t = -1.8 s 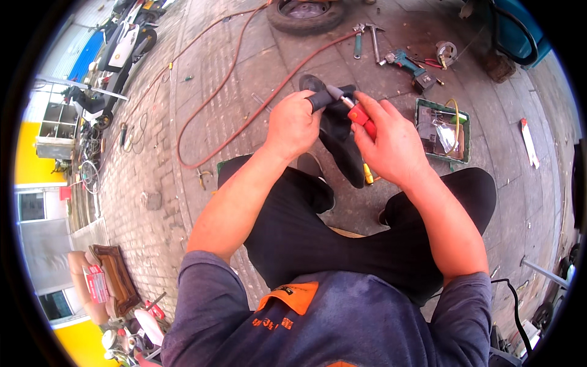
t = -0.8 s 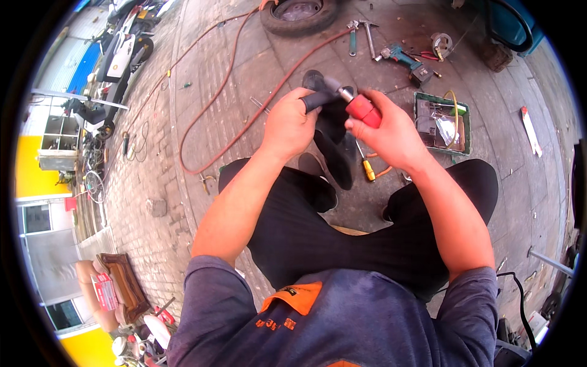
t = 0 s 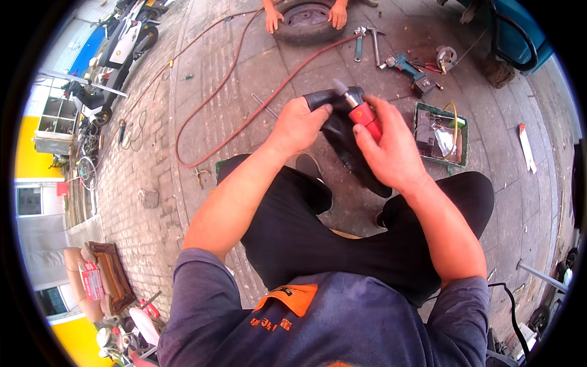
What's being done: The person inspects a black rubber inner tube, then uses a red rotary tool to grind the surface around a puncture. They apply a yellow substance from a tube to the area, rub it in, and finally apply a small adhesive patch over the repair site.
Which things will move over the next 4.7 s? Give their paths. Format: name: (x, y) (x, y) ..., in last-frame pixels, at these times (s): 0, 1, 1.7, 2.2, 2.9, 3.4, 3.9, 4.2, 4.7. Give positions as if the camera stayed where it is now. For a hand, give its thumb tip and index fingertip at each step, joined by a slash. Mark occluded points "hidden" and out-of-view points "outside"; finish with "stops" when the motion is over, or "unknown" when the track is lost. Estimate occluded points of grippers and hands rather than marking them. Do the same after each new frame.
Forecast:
black rubber inner tube: (341, 133) (333, 122) (335, 122) (332, 117) (329, 116) (328, 116) (329, 116) (333, 120) (336, 124)
red rotary grinding tool: (361, 113) (349, 112) (353, 110) (346, 116) (340, 121) (340, 121) (343, 119) (349, 114) (354, 114)
left hand: (332, 108)/(340, 107) (328, 101)/(338, 100) (325, 104)/(332, 100) (323, 106)/(332, 101) (320, 103)/(328, 104) (323, 102)/(330, 101) (323, 101)/(332, 98) (325, 105)/(330, 100) (324, 106)/(327, 102)
right hand: (359, 128)/(369, 96) (353, 129)/(355, 94) (356, 128)/(358, 93) (351, 131)/(351, 97) (349, 134)/(347, 98) (349, 136)/(347, 99) (351, 131)/(352, 94) (354, 129)/(356, 93) (355, 132)/(357, 98)

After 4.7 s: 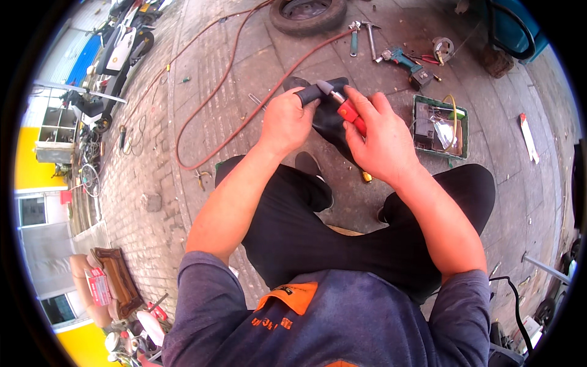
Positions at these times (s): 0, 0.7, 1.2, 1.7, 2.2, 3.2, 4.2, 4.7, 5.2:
black rubber inner tube: (330, 121) (330, 124) (337, 124) (349, 138) (331, 132) (329, 139) (324, 140) (334, 136) (332, 130)
red rotary grinding tool: (347, 110) (346, 115) (370, 96) (371, 103) (359, 113) (353, 122) (353, 128) (350, 117) (349, 111)
left hand: (317, 104)/(321, 100) (317, 107)/(322, 100) (321, 109)/(324, 97) (333, 113)/(332, 97) (319, 112)/(330, 102) (307, 116)/(321, 108) (304, 118)/(318, 112) (317, 110)/(324, 104) (319, 107)/(324, 101)
right hand: (349, 129)/(349, 94) (353, 129)/(351, 93) (355, 107)/(359, 97) (362, 109)/(362, 101) (360, 124)/(364, 98) (357, 136)/(354, 105) (361, 136)/(355, 107) (355, 129)/(354, 99) (350, 131)/(352, 96)

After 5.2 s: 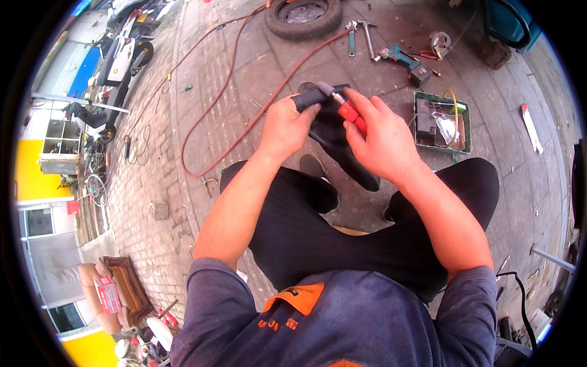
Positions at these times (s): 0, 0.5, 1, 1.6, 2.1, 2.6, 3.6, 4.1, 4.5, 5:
black rubber inner tube: (332, 131) (328, 120) (326, 116) (330, 117) (339, 127) (349, 126) (330, 116) (336, 129) (327, 118) (335, 131)
red rotary grinding tool: (348, 111) (345, 109) (342, 114) (346, 112) (357, 108) (374, 96) (344, 117) (354, 108) (343, 115) (363, 108)
left hand: (319, 109)/(323, 103) (319, 106)/(328, 100) (319, 106)/(328, 102) (323, 109)/(330, 107) (331, 109)/(335, 103) (329, 111)/(335, 95) (321, 109)/(330, 103) (320, 111)/(328, 100) (319, 105)/(327, 99) (318, 111)/(323, 101)
right hand: (349, 131)/(349, 96) (345, 127)/(346, 93) (345, 130)/(344, 96) (349, 127)/(348, 93) (354, 120)/(358, 86) (364, 101)/(365, 88) (347, 127)/(350, 93) (355, 122)/(359, 90) (345, 129)/(348, 95) (353, 115)/(365, 99)

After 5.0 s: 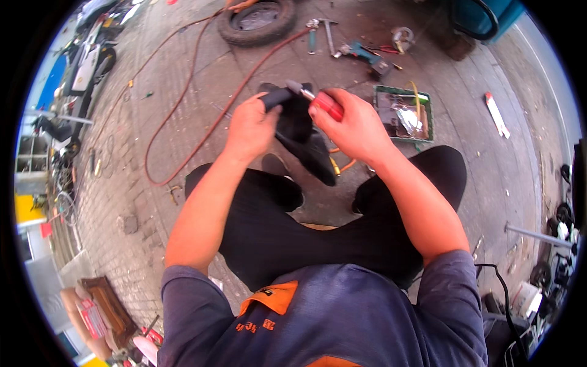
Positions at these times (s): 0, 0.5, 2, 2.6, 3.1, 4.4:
black rubber inner tube: (296, 128) (289, 124) (314, 117) (312, 111) (303, 105) (293, 149)
red rotary grinding tool: (324, 104) (437, 75) (410, 121) stops
left hand: (279, 109)/(284, 99) (270, 112)/(273, 101) (283, 113)/(292, 101) (285, 120)/(293, 103) (293, 119)/(305, 103) (261, 122)/(266, 92)
right hand: (314, 111)/(326, 95) (439, 59)/(431, 64) (426, 123)/(427, 125) (415, 116)/(416, 117) (416, 113)/(418, 114) (317, 113)/(314, 119)

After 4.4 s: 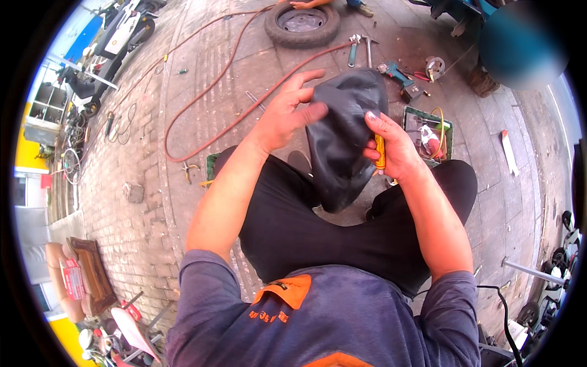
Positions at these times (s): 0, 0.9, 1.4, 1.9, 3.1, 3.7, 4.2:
black rubber inner tube: (342, 138) (350, 135) (357, 139) (355, 143) (354, 157) (356, 150) (353, 151)
yellow glue tube: (380, 150) (378, 161) (386, 172) (384, 171) (378, 118) (376, 115) (379, 119)
small white glue cap: hidden (379, 173) (386, 182) (384, 181) (364, 131) (355, 118) (356, 117)
left hand: (323, 106)/(327, 84) (341, 88)/(353, 96) (350, 95)/(361, 105) (349, 97)/(360, 108) (350, 126)/(361, 124) (355, 118)/(360, 124) (354, 117)/(355, 123)
right hand: (369, 111)/(364, 117) (364, 133)/(346, 122) (371, 146)/(352, 130) (371, 146)/(352, 130) (397, 89)/(384, 85) (383, 102)/(385, 117) (381, 117)/(382, 117)

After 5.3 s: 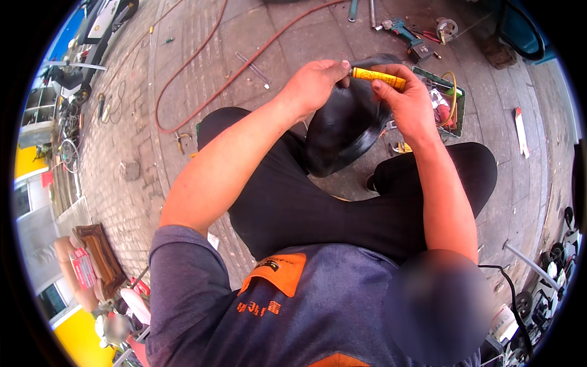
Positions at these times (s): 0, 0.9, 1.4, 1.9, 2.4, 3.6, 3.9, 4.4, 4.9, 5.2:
black rubber inner tube: (347, 119) (349, 115) (345, 110) (343, 109) (343, 108) (343, 109) (345, 107) (347, 108) (356, 113) (360, 114)
yellow glue tube: (378, 78) (377, 80) (376, 89) (356, 94) (358, 87) (351, 91) (360, 90) (373, 79) stops
left hand: (347, 63)/(348, 84) (348, 63)/(349, 79) (328, 50)/(334, 65) (328, 52)/(334, 64) (332, 52)/(339, 63) (334, 57)/(338, 63) (334, 56)/(339, 62) (336, 60)/(340, 67) (344, 74)/(347, 79) (344, 66)/(349, 75)
right hand: (372, 82)/(372, 73) (376, 80)/(373, 73) (372, 90)/(371, 84) (353, 98)/(358, 89) (356, 90)/(361, 81) (348, 96)/(353, 88) (354, 94)/(359, 86) (368, 82)/(369, 73) (368, 86)/(370, 77) (371, 78)/(373, 77)

